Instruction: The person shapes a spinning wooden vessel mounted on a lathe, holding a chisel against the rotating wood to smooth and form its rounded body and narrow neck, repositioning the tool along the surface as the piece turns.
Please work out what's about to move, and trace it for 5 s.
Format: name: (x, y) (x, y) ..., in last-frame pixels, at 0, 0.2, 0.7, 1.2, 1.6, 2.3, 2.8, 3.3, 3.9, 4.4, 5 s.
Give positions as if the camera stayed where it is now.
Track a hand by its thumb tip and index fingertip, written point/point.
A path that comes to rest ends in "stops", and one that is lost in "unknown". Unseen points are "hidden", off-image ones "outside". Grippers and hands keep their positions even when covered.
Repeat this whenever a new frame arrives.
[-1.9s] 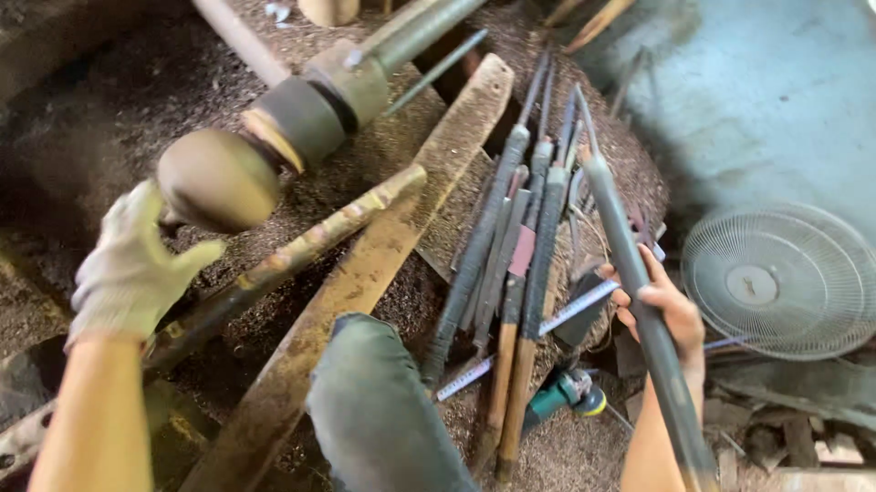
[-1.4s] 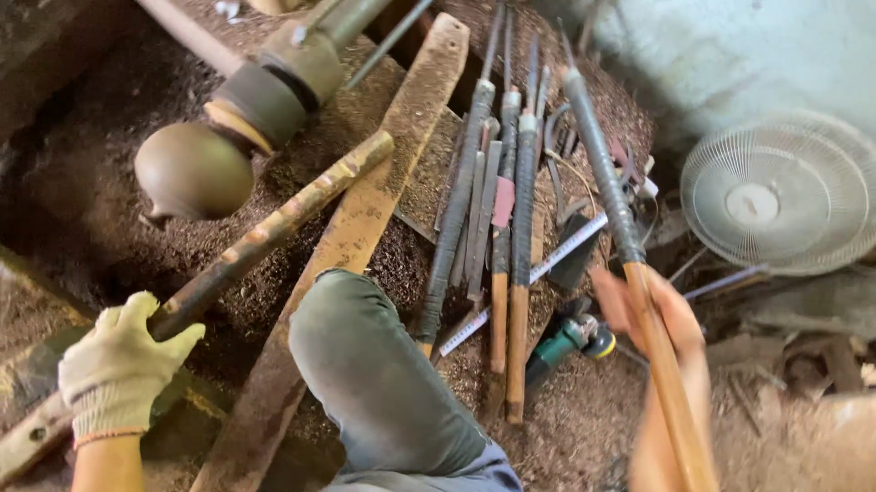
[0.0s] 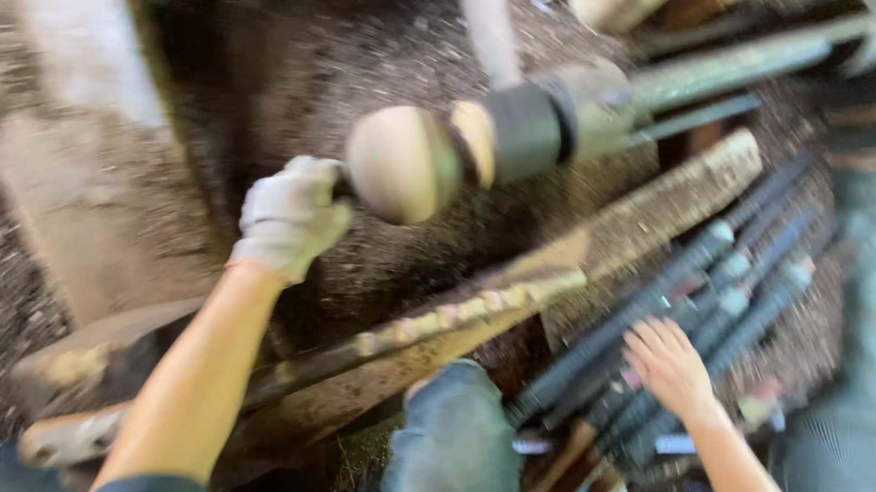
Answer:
flat steel scraper blade: hidden hidden (629, 372) (525, 353) (497, 298) (494, 275) (494, 279) (492, 283) (488, 282) (490, 283) (513, 244)
left hand: (341, 206)/(333, 176) (349, 196)/(334, 152) (357, 193)/(331, 152) (460, 326)/(458, 289) (496, 219)/(496, 225) (488, 191)/(489, 204) (489, 192)/(492, 209) (493, 193)/(495, 207) (489, 193)/(481, 203) (484, 197)/(484, 200) (497, 191)/(497, 198)
right hand: (628, 354)/(629, 333) (638, 328)/(637, 309) (706, 384)/(684, 364) (538, 424)/(554, 384) (510, 347)/(501, 316) (502, 311)/(506, 274) (500, 312)/(504, 277) (496, 318)/(502, 278) (489, 320)/(495, 282) (494, 316)/(501, 277) (554, 297)/(540, 256)

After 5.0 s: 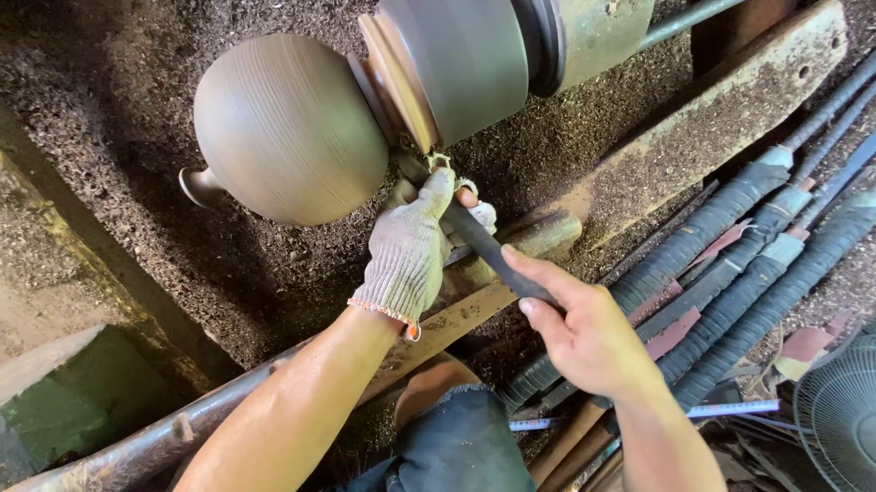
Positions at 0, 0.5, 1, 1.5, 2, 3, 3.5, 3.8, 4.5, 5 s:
flat steel scraper blade: (475, 235) (484, 229) (451, 271) (449, 278) (447, 280) (480, 227) (492, 264) (482, 319) (602, 260) (602, 260)
left hand: (444, 170)/(446, 178) (443, 170)/(451, 175) (426, 165)/(442, 182) (432, 167)/(442, 186) (430, 167)/(440, 186) (434, 170)/(444, 174) (428, 197)/(433, 184) (478, 306)/(450, 265) (403, 221)/(369, 182) (429, 255)/(398, 225)
right hand: (529, 306)/(510, 252) (539, 297)/(513, 241) (457, 339)/(465, 277) (457, 333)/(461, 282) (452, 338)/(454, 287) (540, 290)/(511, 235) (547, 316)/(521, 263) (486, 393)/(490, 363) (557, 328)/(584, 295) (583, 321)/(632, 280)

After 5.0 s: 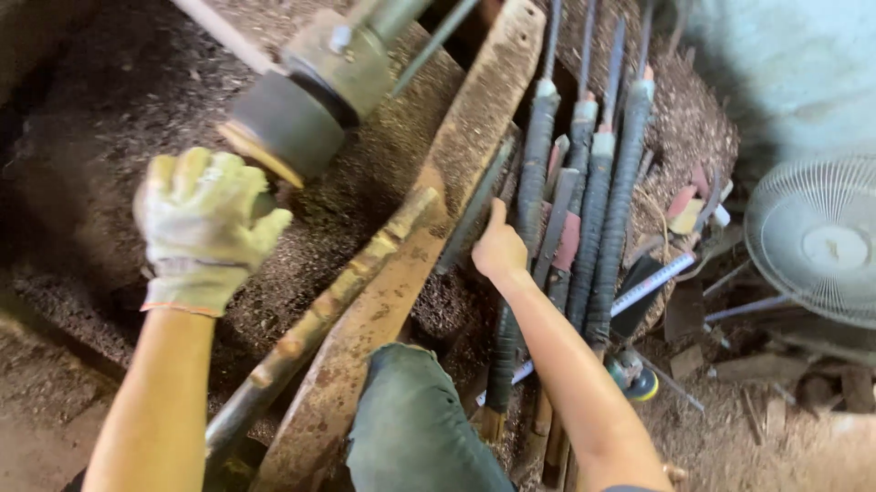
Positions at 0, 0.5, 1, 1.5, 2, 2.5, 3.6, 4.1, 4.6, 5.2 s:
dark flat steel scraper blade: (508, 189) (470, 256) (363, 233) (368, 244) (371, 249) (369, 249) (368, 214) (369, 213) (371, 222) (374, 241)
left hand: (281, 213)/(242, 196) (336, 293)/(322, 276) (306, 191)/(320, 193) (309, 189)/(315, 189) (311, 190)/(320, 190) (311, 192)/(318, 192) (304, 185)/(321, 185) (306, 188)/(325, 186) (312, 188)/(323, 193) (313, 192)/(321, 197)
right hand: (483, 245)/(501, 198) (486, 326)/(476, 299) (391, 269)/(372, 235) (377, 277)/(363, 240) (383, 285)/(379, 249) (383, 282)/(376, 249) (399, 244)/(367, 210) (415, 247)/(372, 206) (394, 248)/(370, 218) (403, 281)/(394, 248)

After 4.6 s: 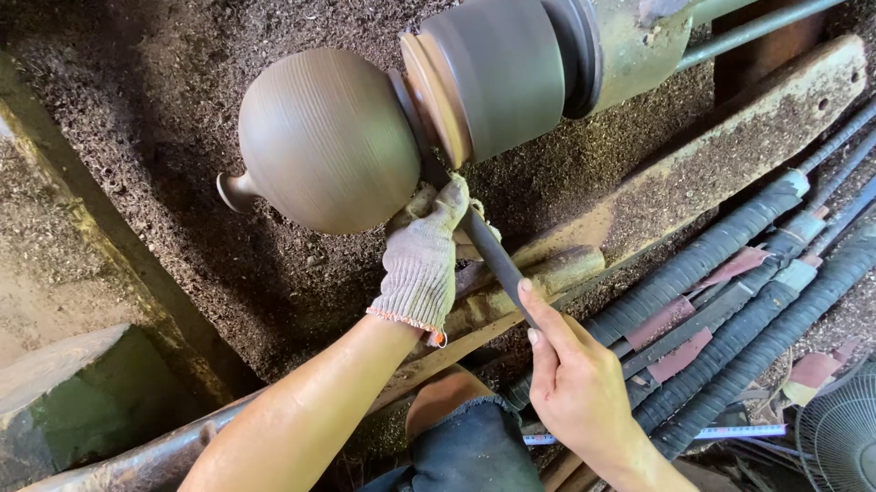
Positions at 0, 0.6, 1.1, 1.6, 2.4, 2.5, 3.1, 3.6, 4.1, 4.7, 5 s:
dark flat steel scraper blade: (493, 253) (477, 270) (493, 281) (425, 306) (430, 307) (431, 307) (438, 295) (438, 298) (439, 303) (478, 286) (459, 296)
left hand: (460, 183)/(461, 187) (461, 191)/(459, 196) (422, 217)/(432, 222) (360, 220)/(375, 230) (368, 213)/(381, 219) (370, 213)/(379, 217) (390, 203)/(398, 209) (378, 209)/(385, 217) (376, 219)/(382, 232) (511, 315)/(506, 294) (416, 315)/(402, 320)
right hand: (532, 334)/(526, 284) (499, 353)/(503, 302) (547, 333)/(533, 293) (468, 361)/(461, 319) (462, 362)/(463, 320) (464, 361)/(465, 319) (470, 352)/(473, 315) (473, 356)/(472, 315) (485, 353)/(477, 309) (555, 341)/(561, 283) (490, 362)/(492, 318)

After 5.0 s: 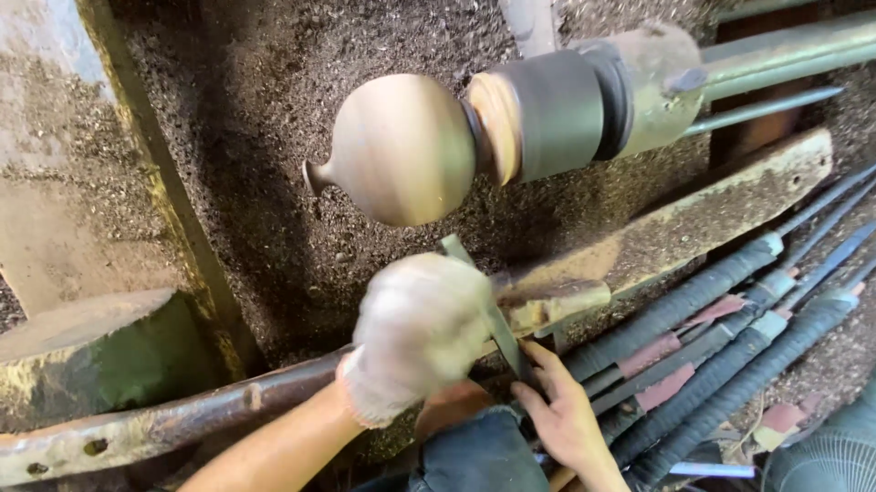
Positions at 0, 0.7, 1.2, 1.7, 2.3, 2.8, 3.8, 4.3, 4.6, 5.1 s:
dark flat steel scraper blade: (493, 317) (472, 321) (485, 320) (496, 311) (504, 304) (485, 315) (482, 292) (499, 289) (510, 284) (522, 277)
left hand: (495, 331)/(489, 334) (434, 229)/(444, 240) (454, 222)/(463, 230) (472, 222)/(479, 226) (480, 224)/(491, 226) (462, 228)/(461, 231) (430, 222)/(437, 227) (449, 220)/(458, 224) (461, 208)/(473, 213) (472, 205)/(486, 207)
right hand: (516, 385)/(522, 343) (496, 378)/(495, 334) (503, 379)/(506, 335) (516, 372)/(522, 331) (525, 369)/(531, 328) (504, 374)/(506, 331) (522, 345)/(510, 305) (540, 345)/(531, 305) (549, 343)/(540, 299) (563, 332)/(553, 290)

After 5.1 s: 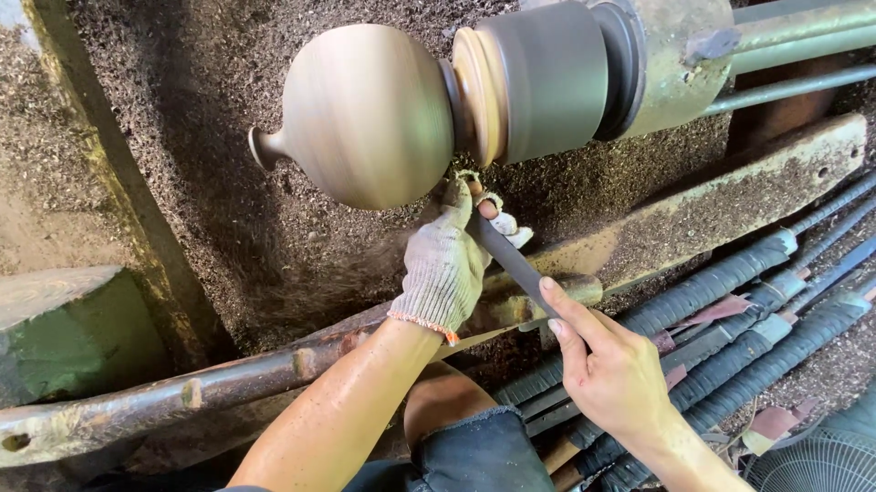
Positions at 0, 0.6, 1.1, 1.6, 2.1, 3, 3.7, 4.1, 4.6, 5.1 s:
dark flat steel scraper blade: (513, 264) (506, 270) (492, 278) (503, 274) (513, 264) (497, 277) (483, 294) (477, 300) (488, 283) (531, 263)
left hand: (464, 184)/(478, 188) (463, 185)/(474, 194) (448, 192)/(458, 201) (446, 193)/(454, 203) (458, 184)/(470, 191) (453, 189)/(464, 197) (438, 201)/(440, 210) (433, 199)/(439, 206) (440, 189)/(451, 196) (474, 185)/(489, 195)
right hand: (554, 325)/(546, 279) (540, 329)/(535, 288) (527, 338)/(523, 295) (540, 331)/(529, 289) (559, 326)/(547, 278) (532, 339)/(527, 295) (510, 347)/(502, 306) (501, 351)/(494, 313) (521, 343)/(515, 299) (567, 301)/(556, 256)

